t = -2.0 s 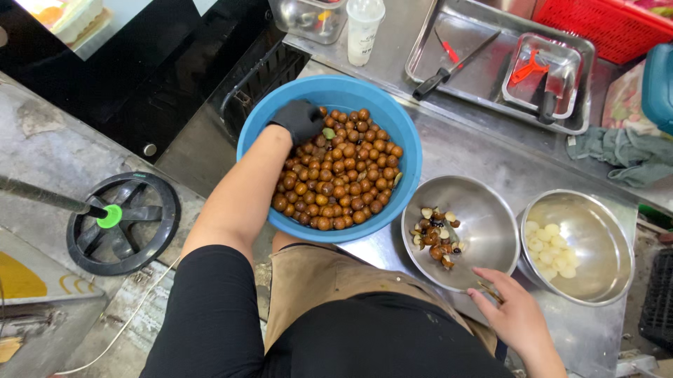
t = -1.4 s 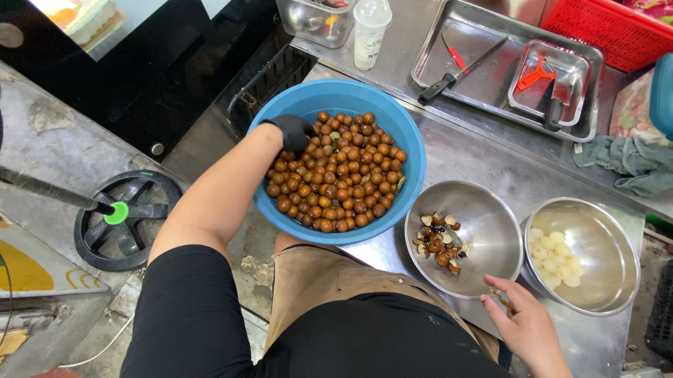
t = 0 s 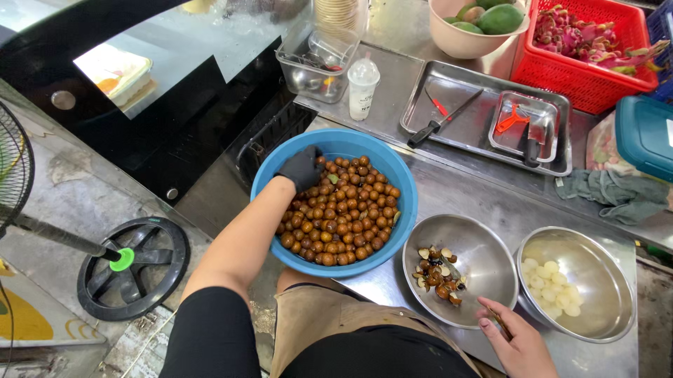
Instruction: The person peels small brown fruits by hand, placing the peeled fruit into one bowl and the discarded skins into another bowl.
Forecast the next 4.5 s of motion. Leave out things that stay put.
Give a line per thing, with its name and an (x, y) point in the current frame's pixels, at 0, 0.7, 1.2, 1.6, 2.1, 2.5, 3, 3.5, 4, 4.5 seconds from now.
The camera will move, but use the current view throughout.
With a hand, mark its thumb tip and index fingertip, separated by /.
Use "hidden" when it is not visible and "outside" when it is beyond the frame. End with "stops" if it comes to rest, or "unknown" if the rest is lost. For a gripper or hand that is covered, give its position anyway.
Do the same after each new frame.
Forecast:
thin brass-tipped pitting tool: (501, 325) (293, 303) (507, 278) (504, 265) (520, 271) (524, 268) (506, 271) (499, 271) (481, 267) (491, 277)
longan fruit: hidden (404, 210) (418, 191) (434, 211) (439, 234) (441, 240) (443, 244) (447, 239) (447, 233) (451, 242)
left hand: (322, 165)/(316, 153) (400, 210)/(410, 200) (410, 191)/(425, 181) (426, 212)/(442, 200) (432, 226)/(446, 224) (435, 238)/(443, 234) (439, 241)/(446, 235) (439, 240)/(453, 232) (441, 239)/(450, 221) (448, 237)/(458, 230)
right hand: (485, 324)/(483, 303) (357, 239)/(346, 270) (507, 244)/(501, 269) (482, 253)/(466, 233) (476, 254)/(462, 224) (471, 258)/(453, 226) (466, 255)/(450, 230) (476, 256)/(465, 241) (467, 257)/(458, 249) (461, 252)/(467, 247)

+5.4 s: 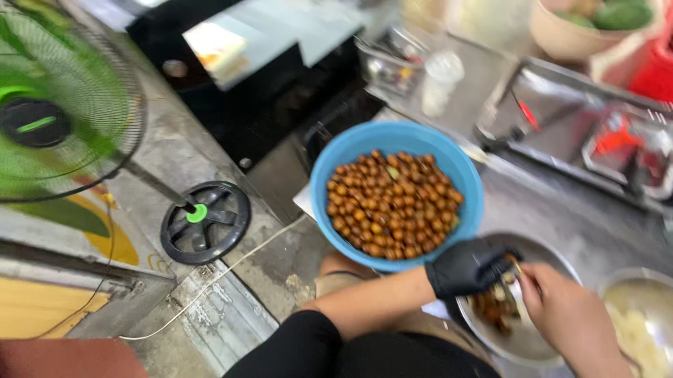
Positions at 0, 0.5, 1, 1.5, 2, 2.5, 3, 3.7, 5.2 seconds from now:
thin brass-tipped pitting tool: (542, 292) (574, 318) (546, 317) (544, 310) (545, 304) (545, 305) (542, 322) (558, 319) (572, 339)
longan fruit: (507, 265) (503, 276) (508, 292) (506, 283) (503, 281) (511, 278) (509, 259) (530, 298) hidden
left hand: (511, 266)/(518, 255) (510, 257)/(510, 268) (514, 276)/(507, 286) (505, 262)/(505, 280) (500, 284)/(512, 274) (508, 276)/(521, 268) (497, 258)/(514, 256) (509, 290)/(525, 283) (459, 198)/(470, 183)
right hand: (518, 277)/(522, 269) (515, 288)/(521, 281) (517, 298)/(513, 309) (519, 293)/(509, 299) (526, 304)/(526, 300) (521, 287)/(517, 282) (533, 317)/(543, 313) (534, 302)/(538, 293) (554, 330)/(540, 310)

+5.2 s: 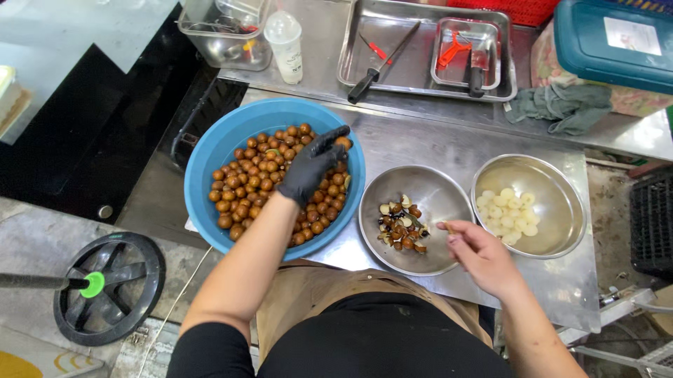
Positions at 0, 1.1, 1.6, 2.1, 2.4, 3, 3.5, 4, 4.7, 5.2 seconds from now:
thin brass-tipped pitting tool: (468, 238) (460, 229) (452, 224) (423, 229) (424, 230) (431, 238) (431, 239) (429, 235) (429, 241) (439, 247)
longan fruit: (343, 144) (399, 204) (400, 214) (398, 201) (398, 203) (399, 210) (397, 210) (391, 207) (396, 212) (395, 218)
left hand: (342, 152)/(348, 132) (395, 206)/(404, 199) (395, 218)/(405, 208) (393, 209)/(400, 189) (396, 212)/(400, 192) (394, 215)/(401, 200) (393, 213)/(401, 199) (384, 205)/(400, 199) (390, 210)/(403, 204) (391, 214)/(394, 214)
right hand: (454, 237)/(440, 224) (422, 218)/(402, 193) (431, 215)/(419, 204) (419, 225)/(412, 221) (415, 222)/(410, 217) (414, 223)/(415, 219) (413, 226)/(417, 222) (416, 228)/(418, 222) (410, 228)/(412, 223) (406, 231)/(413, 229)

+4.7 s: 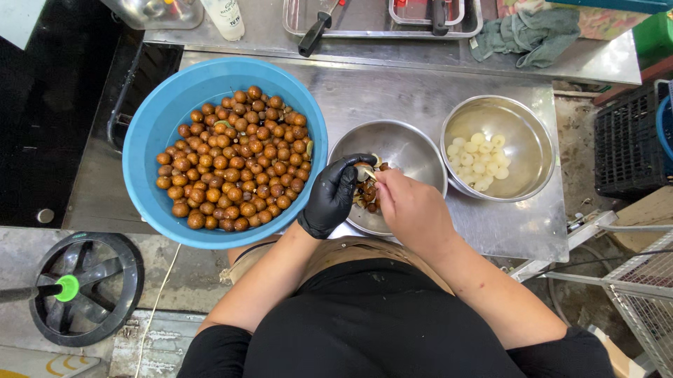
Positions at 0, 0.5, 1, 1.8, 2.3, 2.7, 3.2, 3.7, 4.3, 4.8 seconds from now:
thin brass-tipped pitting tool: (400, 197) (412, 202) (422, 202) (421, 204) (423, 197) (407, 188) (405, 188) (412, 190) (410, 199) (418, 195)
longan fruit: (363, 170) (363, 176) (363, 187) (368, 185) (367, 184) (374, 173) (379, 175) (383, 177) (374, 185) (380, 178)
left hand: (356, 169)/(370, 160) (359, 172)/(362, 171) (363, 171)/(361, 189) (361, 163)/(373, 191) (362, 161)/(375, 186) (375, 175)/(379, 172) (380, 175)/(380, 175) (381, 166)/(379, 183) (365, 166)/(380, 177) (368, 169)/(380, 176)
right hand: (379, 186)/(381, 180) (376, 189)/(383, 186) (379, 194)/(388, 193) (382, 192)/(385, 187) (383, 194)/(385, 187) (391, 184)/(390, 178) (390, 188)/(389, 179) (395, 188)/(396, 184) (388, 186)/(381, 198) (397, 186)/(393, 198)

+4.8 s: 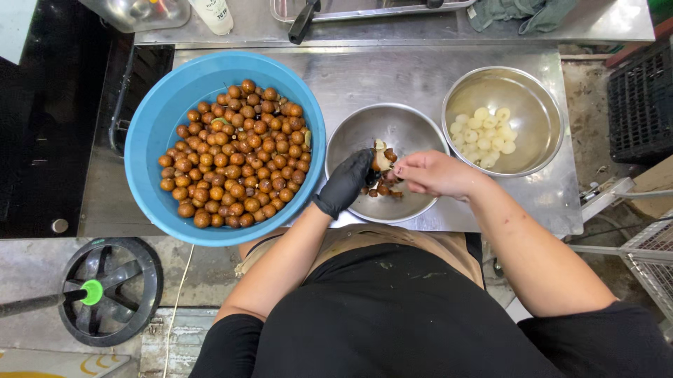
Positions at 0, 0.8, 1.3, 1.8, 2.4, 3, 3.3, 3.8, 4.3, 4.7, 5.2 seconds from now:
thin brass-tipped pitting tool: (421, 176) (409, 165) (407, 164) (411, 151) (433, 155) (478, 121) (400, 178) (423, 166) (428, 167) (421, 175) (400, 166)
longan fruit: (381, 162) (379, 163) (382, 164) (362, 148) (399, 153) hidden hidden hidden hidden hidden hidden
longan fruit: hidden hidden hidden hidden hidden hidden (314, 120) (366, 147) (365, 149) (365, 154) (358, 147)
left hand: (368, 153)/(381, 159) (372, 166)/(380, 147) (380, 170)/(382, 151) (355, 151)/(363, 139) (380, 159)/(384, 142) (254, 126)/(257, 111) (306, 127)/(311, 109) (353, 151)/(365, 135) (358, 154)/(366, 141) (356, 156)/(365, 149) (352, 152)/(360, 136)
right hand: (398, 168)/(395, 181) (391, 161)/(393, 155) (390, 163)/(388, 155) (395, 153)/(395, 150) (406, 155)/(408, 144) (471, 122)/(459, 118) (390, 177)/(377, 163) (389, 167)/(363, 137) (391, 166)/(360, 144) (381, 161)/(365, 144) (386, 167)/(383, 155)

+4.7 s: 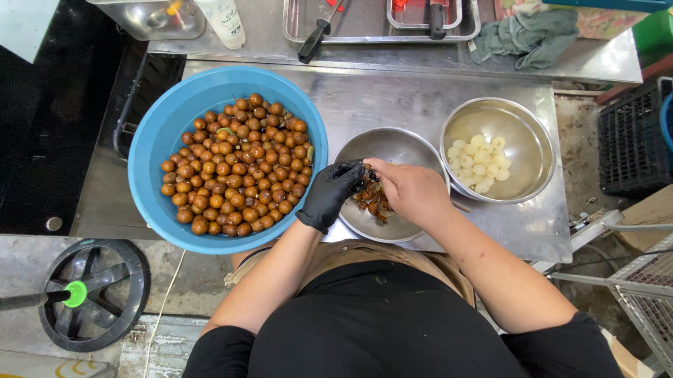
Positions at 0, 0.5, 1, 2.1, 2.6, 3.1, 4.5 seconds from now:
thin brass-tipped pitting tool: (421, 193) (401, 183) (387, 185) (419, 199) (422, 199) (412, 199) (414, 171)
longan fruit: (367, 170) (361, 162) (364, 159) (367, 181) (368, 184) (370, 186) (369, 168)
left hand: (359, 171)/(367, 165) (355, 167)/(364, 153) (362, 171)/(364, 151) (356, 169)/(372, 173) (362, 171)/(366, 187) (363, 176)/(372, 179) (362, 168)/(371, 160)
right hand: (384, 177)/(369, 160) (388, 183)/(385, 172) (379, 180)/(373, 174) (383, 191)/(385, 187) (384, 195)/(386, 189) (385, 190)/(376, 202) (395, 169)/(394, 168)

